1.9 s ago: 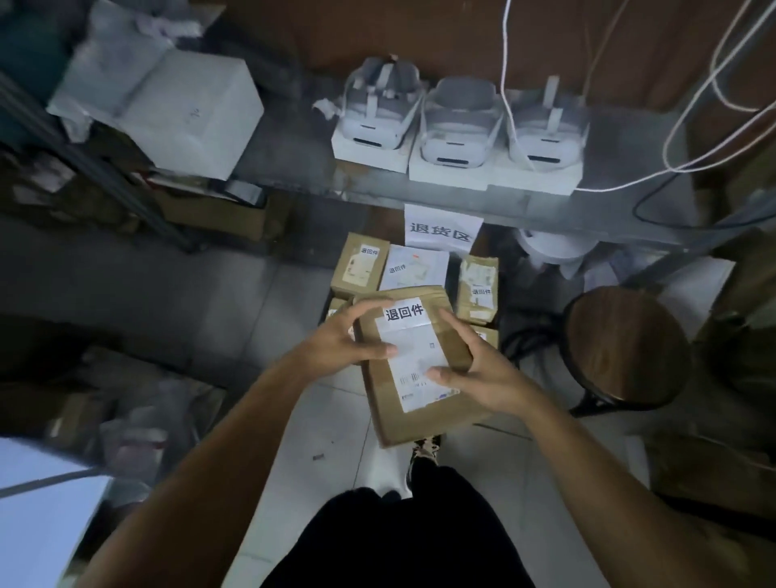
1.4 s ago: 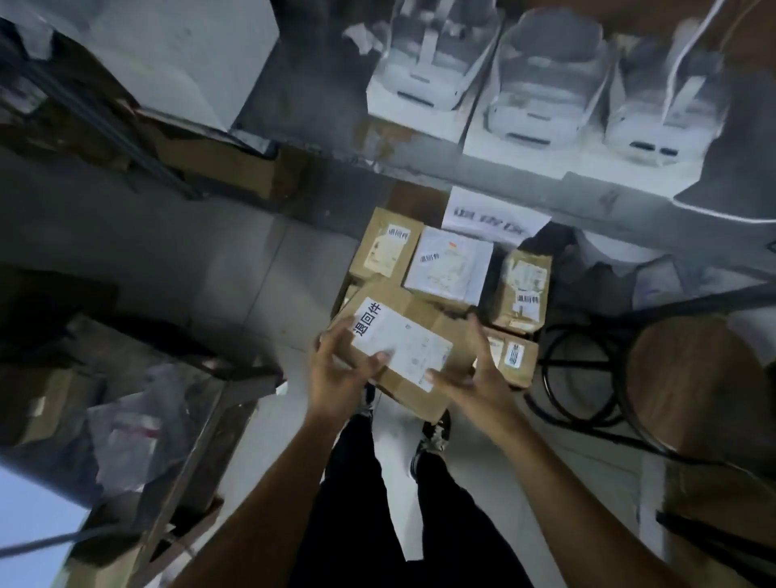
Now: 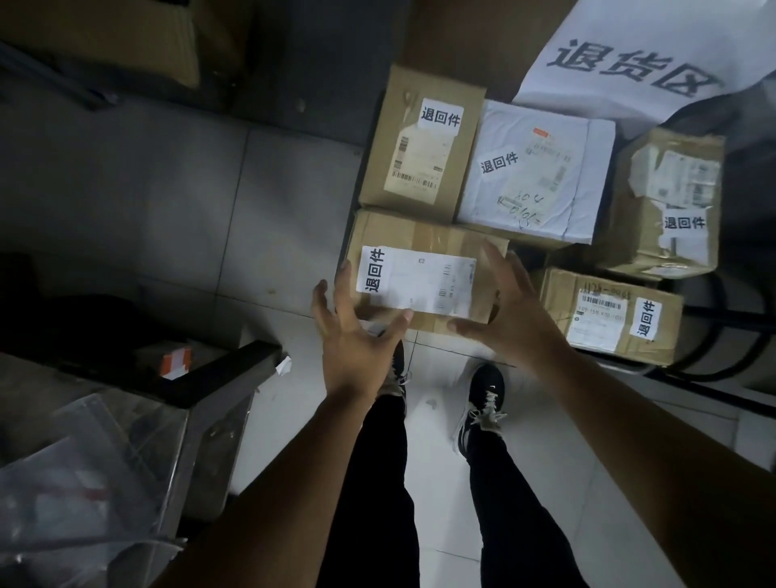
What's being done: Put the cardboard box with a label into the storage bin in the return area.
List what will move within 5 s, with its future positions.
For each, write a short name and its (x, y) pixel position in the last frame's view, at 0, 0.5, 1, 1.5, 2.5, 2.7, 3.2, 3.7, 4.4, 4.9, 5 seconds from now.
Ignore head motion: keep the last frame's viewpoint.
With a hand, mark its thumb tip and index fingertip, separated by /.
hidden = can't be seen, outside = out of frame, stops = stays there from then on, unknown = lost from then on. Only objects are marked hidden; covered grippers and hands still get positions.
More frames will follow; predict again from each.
left hand: (412, 312)/(350, 262) (659, 510)/(614, 371) unknown
right hand: (444, 325)/(482, 237) (707, 537)/outside unknown

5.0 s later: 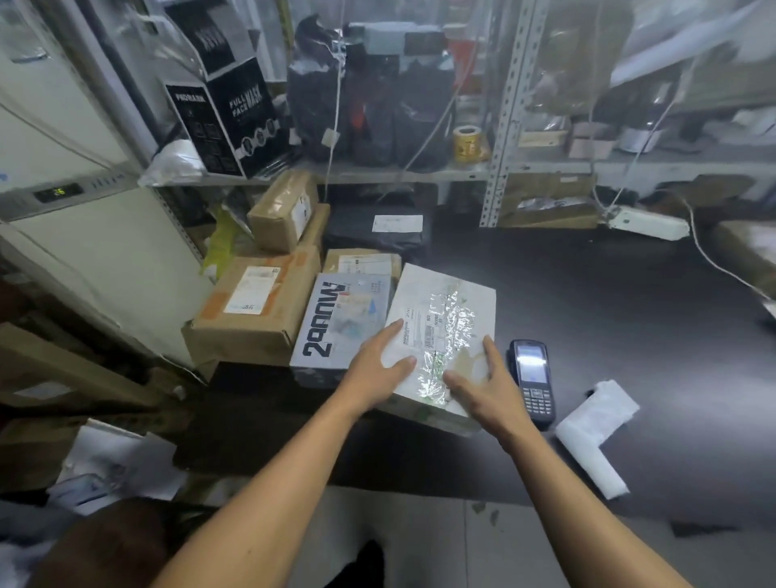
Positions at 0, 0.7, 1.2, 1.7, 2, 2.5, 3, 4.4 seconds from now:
white and green taped box: (439, 343) (448, 327) (452, 332) (453, 331) (453, 330) (457, 329) (457, 330) (454, 353)
handheld barcode scanner: (532, 382) (532, 382) (529, 369) (530, 372) (514, 359) (511, 355) (512, 356) (535, 372)
left hand: (415, 357)/(403, 320) (432, 334)/(424, 292) (437, 340)/(440, 296) (440, 342)/(443, 296) (442, 341)/(444, 296) (446, 341)/(448, 296) (446, 341)/(449, 296) (449, 373)/(426, 337)
right hand: (443, 372)/(486, 335) (453, 343)/(490, 322) (515, 361)/(545, 353) (515, 382)/(548, 370) (510, 375)/(529, 339) (520, 376)/(520, 333) (518, 380)/(518, 336) (517, 384)/(554, 374)

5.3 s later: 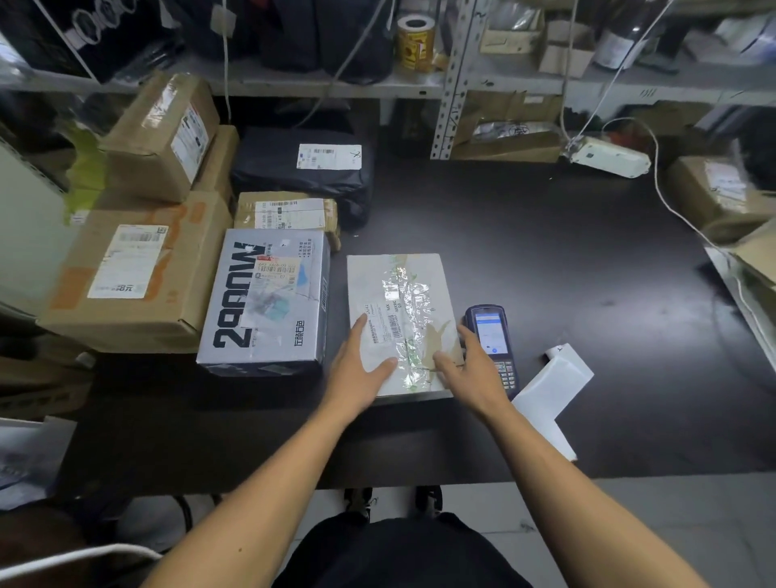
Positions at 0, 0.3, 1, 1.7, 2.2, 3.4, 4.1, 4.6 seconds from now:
white strip of label paper: (548, 395) (548, 395) (555, 402) (543, 412) (539, 413) (556, 400) stops
white return sticker with black characters: hidden hidden hidden (566, 369) (569, 369) (613, 343) (434, 360) (380, 370)
left hand: (394, 357)/(365, 314) (421, 347)/(403, 301) (576, 369)/(567, 342) (547, 374)/(541, 344) (559, 365)/(562, 335) (574, 341)/(571, 313) (429, 359)/(416, 320) (376, 370)/(360, 331)
right hand: (437, 352)/(454, 324) (448, 348)/(464, 323) (576, 378)/(576, 361) (566, 380)/(568, 371) (568, 371)/(567, 373) (620, 346)/(620, 348) (442, 355)/(450, 332) (388, 363)/(394, 332)

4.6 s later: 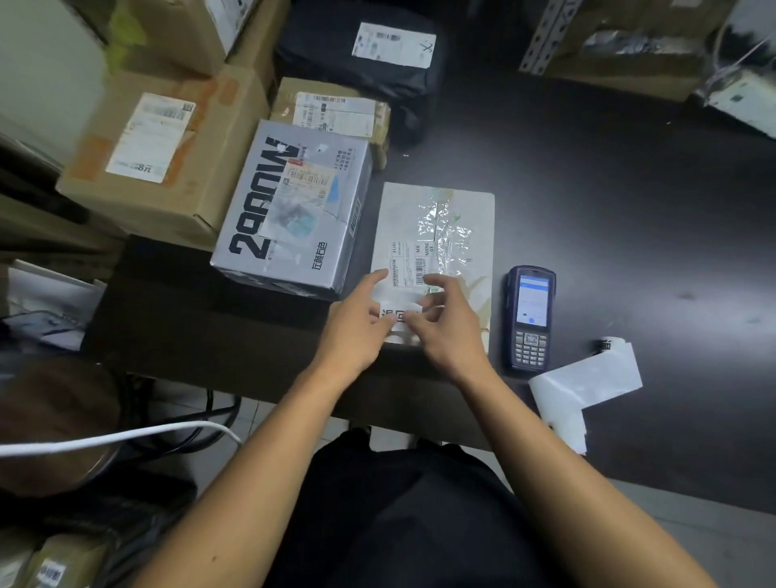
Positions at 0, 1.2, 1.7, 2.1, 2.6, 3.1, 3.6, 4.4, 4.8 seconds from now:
white and green taped box: (433, 261) (433, 261) (431, 297) (434, 397) outside outside outside outside outside
white return sticker with black characters: (398, 315) (400, 319) (402, 356) (410, 474) outside outside outside outside outside
left hand: (393, 314)/(385, 268) (402, 319)/(381, 263) (406, 375)/(385, 305) (422, 511)/(386, 431) outside outside outside outside outside
right hand: (407, 310)/(423, 277) (441, 315)/(470, 276) (435, 362)/(475, 311) (453, 497)/(489, 419) outside outside outside outside outside

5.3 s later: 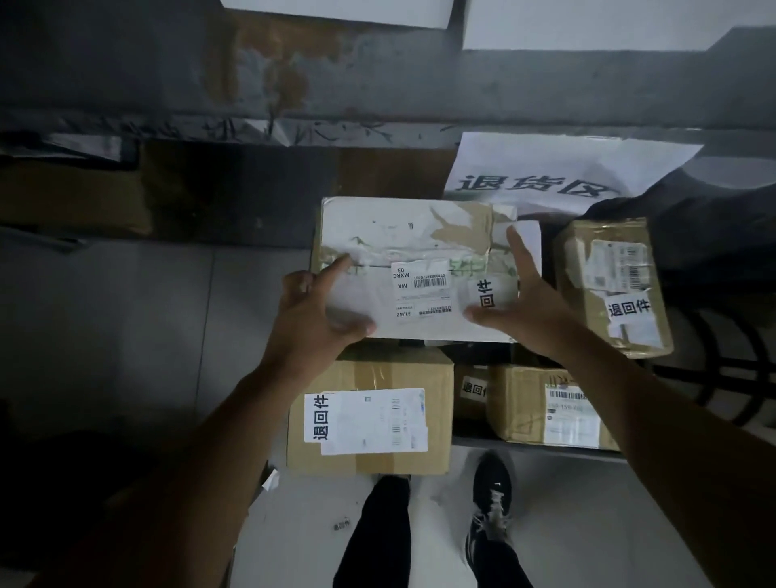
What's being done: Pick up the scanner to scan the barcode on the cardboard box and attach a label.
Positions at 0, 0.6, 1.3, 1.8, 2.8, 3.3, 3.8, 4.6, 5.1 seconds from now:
right hand: (462, 315)/(507, 227) (508, 332)/(551, 258) unknown

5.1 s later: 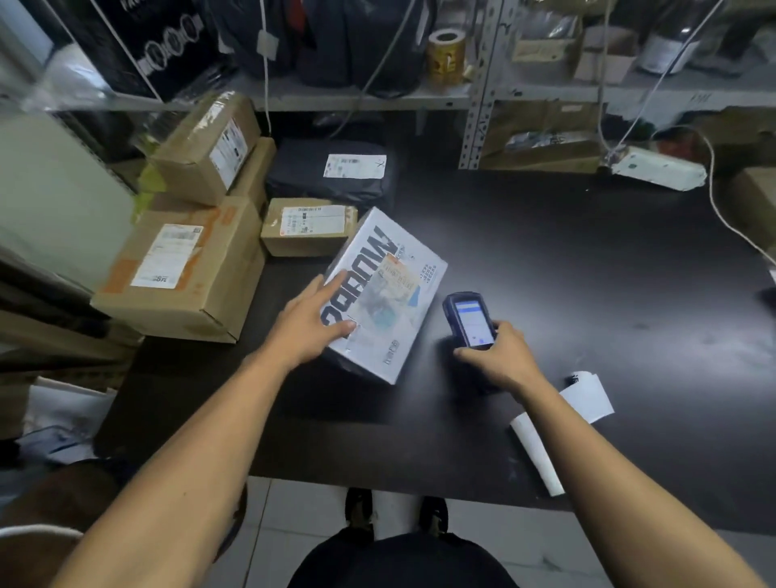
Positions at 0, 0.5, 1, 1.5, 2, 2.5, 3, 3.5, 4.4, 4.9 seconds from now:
handheld barcode scanner: (473, 332) (453, 345) (457, 349) (459, 347) (458, 348) (479, 357) (474, 365) stops
white strip of label paper: (564, 415) (564, 415) (564, 415) (564, 415) (564, 415) (564, 415) (564, 415) (564, 415) (537, 439) (541, 438)
silver 2900W box: (382, 295) (380, 289) (378, 288) (379, 289) (376, 288) (374, 327) (377, 329) (368, 331) stops
left hand: (352, 325)/(343, 268) (351, 318)/(349, 260) (353, 319)/(348, 262) (355, 319)/(349, 262) (355, 319)/(347, 263) (362, 367)/(330, 327) (367, 362)/(342, 311) (537, 378)/(541, 359) (557, 403)/(559, 359) (565, 396)/(563, 349)
right hand: (455, 352)/(485, 327) (438, 347)/(445, 352) (440, 351)/(448, 356) (441, 350)/(451, 354) (440, 349)/(448, 357) (460, 374)/(495, 364) (453, 376)/(495, 362) (589, 393)/(621, 381) (567, 400)/(574, 395) (566, 389)/(576, 389)

